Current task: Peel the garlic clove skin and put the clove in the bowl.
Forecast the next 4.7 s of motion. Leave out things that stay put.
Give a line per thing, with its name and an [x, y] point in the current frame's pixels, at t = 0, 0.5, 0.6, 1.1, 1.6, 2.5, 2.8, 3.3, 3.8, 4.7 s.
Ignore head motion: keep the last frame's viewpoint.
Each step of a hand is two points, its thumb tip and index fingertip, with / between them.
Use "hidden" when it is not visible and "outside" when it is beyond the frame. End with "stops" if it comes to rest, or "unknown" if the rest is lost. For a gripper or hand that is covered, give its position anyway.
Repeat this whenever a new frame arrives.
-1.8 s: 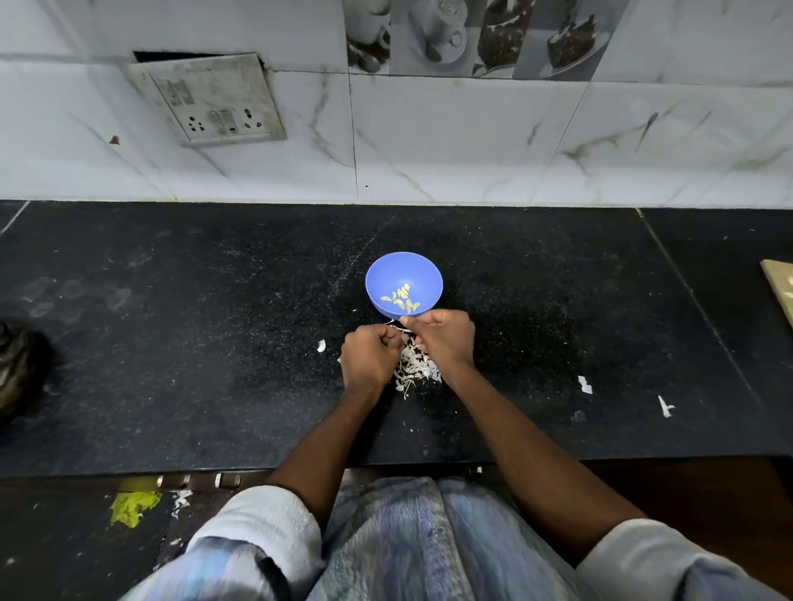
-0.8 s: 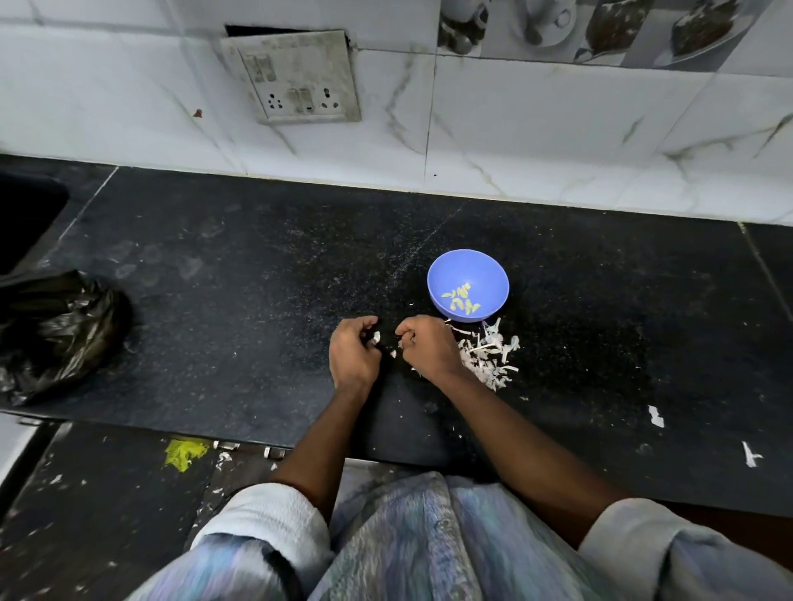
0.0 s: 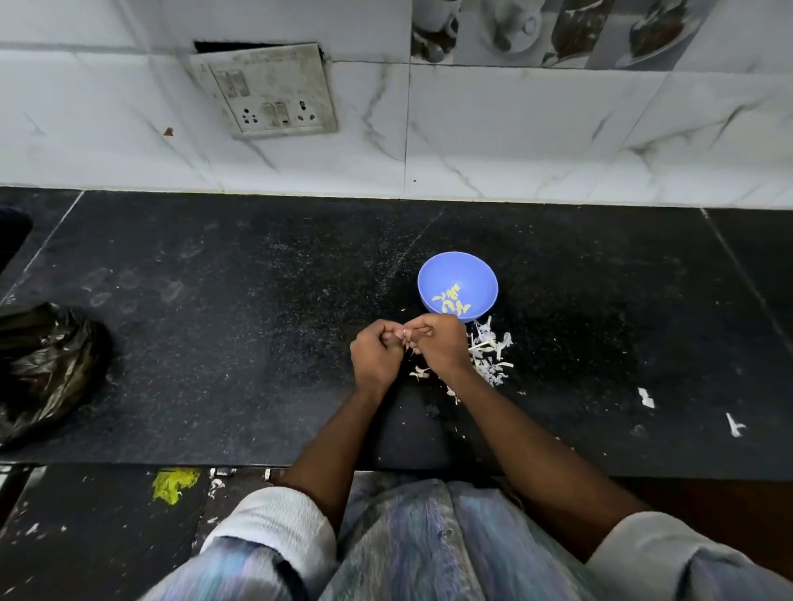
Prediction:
garlic clove: [405, 335] [458, 329] [463, 328] [452, 335] [459, 336] [469, 347] stops
left hand: [393, 342]/[403, 337] [451, 334]/[456, 333] [452, 338]/[459, 334] [447, 340]/[448, 328] [443, 344]/[455, 328] [452, 354]/[466, 347] [450, 349]/[459, 338] [461, 343]/[465, 338] [463, 350]/[469, 351] [469, 348]/[472, 354]
right hand: [409, 335]/[405, 334] [471, 336]/[462, 334] [474, 336]/[466, 335] [478, 348]/[471, 353] [470, 346]/[470, 338] [471, 355]/[472, 363] [479, 354]/[466, 356] [482, 350]/[471, 353] [473, 347]/[470, 337] [472, 349]/[470, 344]

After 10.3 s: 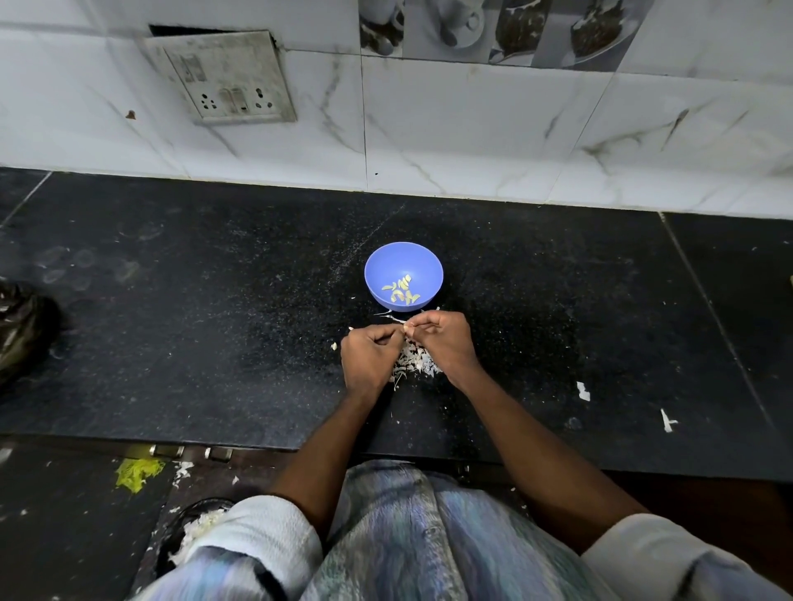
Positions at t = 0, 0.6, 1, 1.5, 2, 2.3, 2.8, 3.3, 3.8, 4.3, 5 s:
left hand: [401, 333]/[402, 328] [403, 337]/[403, 345] [401, 333]/[405, 333] [400, 327]/[402, 335] [403, 334]/[404, 323] [397, 329]/[400, 325] [396, 330]/[402, 333] [394, 339]/[396, 338] [405, 348]/[413, 348] [400, 332]/[398, 332] [400, 339]/[400, 335]

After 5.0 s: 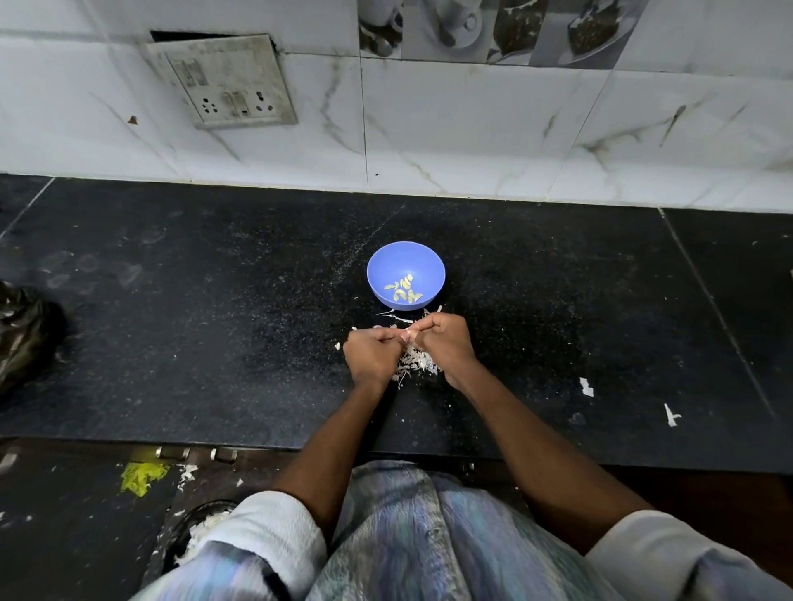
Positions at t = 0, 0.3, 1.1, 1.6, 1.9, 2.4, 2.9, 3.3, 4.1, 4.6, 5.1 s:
right hand: [415, 341]/[412, 334] [414, 343]/[412, 333] [411, 327]/[409, 316] [415, 331]/[414, 317] [415, 331]/[412, 324] [415, 335]/[412, 326] [412, 331]/[412, 327] [412, 335]/[409, 323] [409, 327]/[409, 322] [410, 327]/[407, 322] [408, 327]/[402, 321]

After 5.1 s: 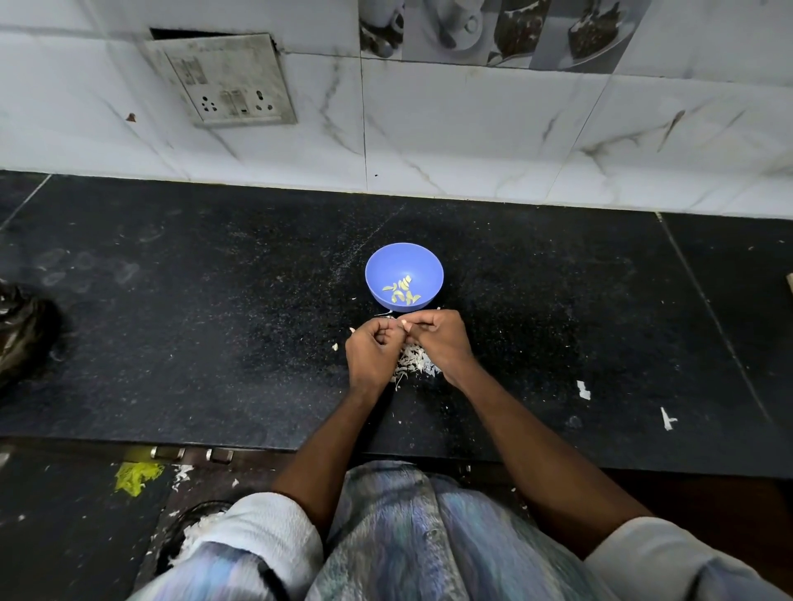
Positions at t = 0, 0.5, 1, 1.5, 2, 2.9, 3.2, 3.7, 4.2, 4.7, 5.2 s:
garlic clove: [405, 323] [408, 327] [409, 327] [408, 325] [410, 324] [414, 326] [413, 327] [419, 329] [413, 332] [416, 330] [413, 292]
left hand: [399, 330]/[402, 332] [403, 330]/[407, 331] [404, 331]/[408, 336] [401, 327]/[405, 332] [395, 327]/[405, 333] [409, 334]/[411, 325] [401, 332]/[407, 321] [404, 345]/[400, 342] [403, 336]/[403, 339] [401, 344]/[411, 332] [412, 335]/[415, 329]
right hand: [406, 329]/[399, 323] [415, 331]/[407, 321] [412, 333]/[408, 321] [408, 326]/[405, 323] [415, 331]/[408, 324] [414, 331]/[411, 336] [414, 322]/[410, 334] [421, 331]/[419, 323] [424, 341]/[415, 336] [426, 333]/[419, 333] [409, 291]/[413, 294]

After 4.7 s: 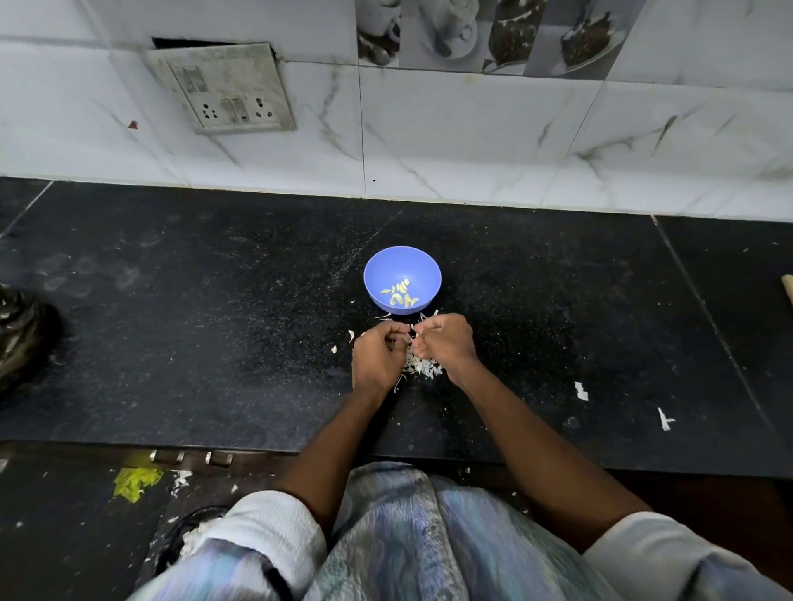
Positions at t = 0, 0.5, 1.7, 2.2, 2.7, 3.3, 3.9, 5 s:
garlic clove: [414, 332] [411, 294] hidden hidden hidden hidden hidden hidden
left hand: [399, 346]/[410, 334] [410, 337]/[413, 331] [325, 350]/[343, 336] [338, 343]/[354, 331] [357, 361]/[366, 353] [351, 347]/[360, 348] [378, 328]/[385, 326] [383, 327]/[393, 325]
right hand: [425, 335]/[418, 336] [407, 294]/[412, 296] [368, 363]/[358, 357] [380, 353]/[369, 350] [395, 344]/[382, 338] [390, 359]/[378, 345] [393, 335]/[391, 332] [397, 339]/[396, 335]

